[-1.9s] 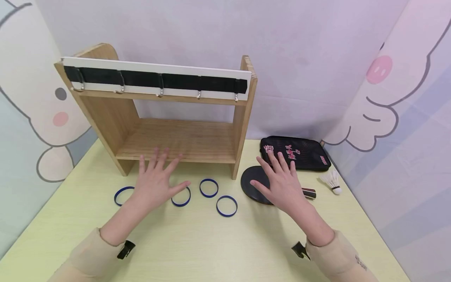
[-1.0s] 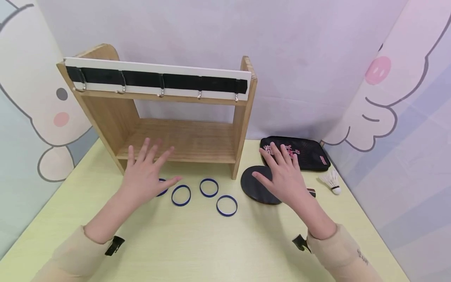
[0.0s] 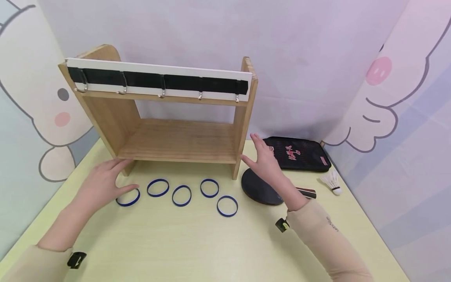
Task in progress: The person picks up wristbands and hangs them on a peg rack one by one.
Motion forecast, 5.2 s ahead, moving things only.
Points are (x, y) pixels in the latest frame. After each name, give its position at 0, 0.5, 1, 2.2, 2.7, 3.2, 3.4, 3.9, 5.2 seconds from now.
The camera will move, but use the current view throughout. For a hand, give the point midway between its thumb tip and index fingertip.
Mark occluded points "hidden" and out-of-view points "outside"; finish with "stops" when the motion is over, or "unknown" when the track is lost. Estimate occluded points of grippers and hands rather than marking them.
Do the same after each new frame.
blue wristband: (128, 197) (128, 197) (127, 196) (130, 172) (120, 144) (93, 112) (80, 98) (87, 101) (90, 103)
left hand: (130, 175) (127, 184) (124, 192) (121, 164) (108, 133) (69, 94) (55, 80) (61, 83) (137, 147)
right hand: (247, 145) (238, 145) (238, 149) stops

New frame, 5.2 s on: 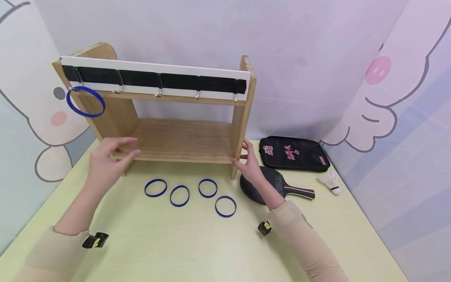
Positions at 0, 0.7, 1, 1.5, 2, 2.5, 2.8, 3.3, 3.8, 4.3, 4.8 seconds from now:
blue wristband: (156, 187) (156, 187) (156, 187) (157, 187) (158, 185) (156, 183) (157, 183) (159, 175) (153, 155) (138, 125) (122, 97)
left hand: (134, 147) (158, 187) (155, 198) (152, 201) (154, 195) (157, 183) (158, 181) (156, 170) (148, 150) (130, 115) (110, 82)

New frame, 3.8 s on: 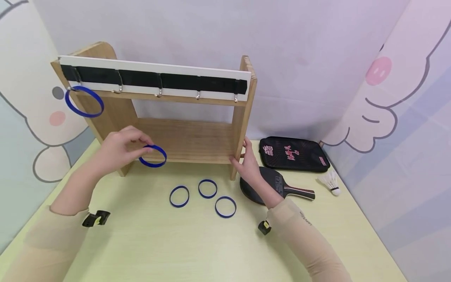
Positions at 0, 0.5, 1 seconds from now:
blue wristband: (152, 156) (138, 125) (122, 98)
left hand: (147, 150) (129, 115) (109, 82)

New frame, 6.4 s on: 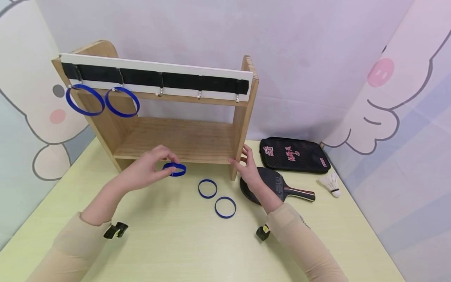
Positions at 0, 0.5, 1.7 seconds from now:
blue wristband: (175, 169) (170, 155) (155, 99)
left hand: (173, 169) (166, 146) (148, 81)

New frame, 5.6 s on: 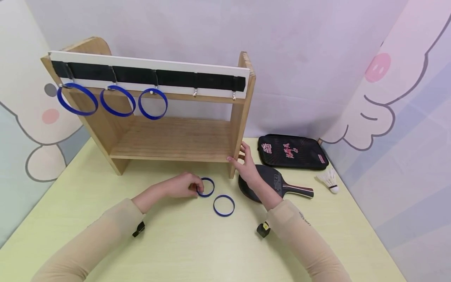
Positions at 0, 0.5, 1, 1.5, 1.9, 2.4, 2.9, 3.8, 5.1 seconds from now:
blue wristband: (205, 186) (204, 187) (202, 189) (203, 184) (203, 173) (203, 151) (199, 114) (196, 108) (195, 107)
left hand: (199, 198) (197, 194) (199, 192) (200, 183) (198, 168) (192, 145) (181, 108) (181, 104) (212, 185)

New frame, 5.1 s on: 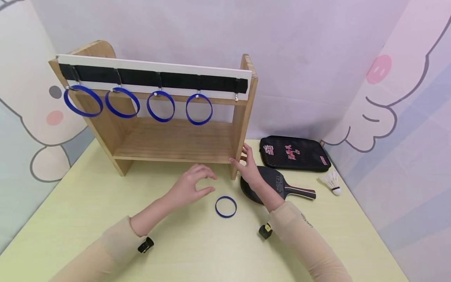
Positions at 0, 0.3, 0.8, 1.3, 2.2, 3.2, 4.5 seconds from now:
blue wristband: (225, 207) (225, 207) (225, 207) (226, 207) (222, 205) (223, 195) (236, 124)
left hand: (215, 186) (217, 197) (217, 207) (217, 212) (216, 211) (220, 194) (220, 123)

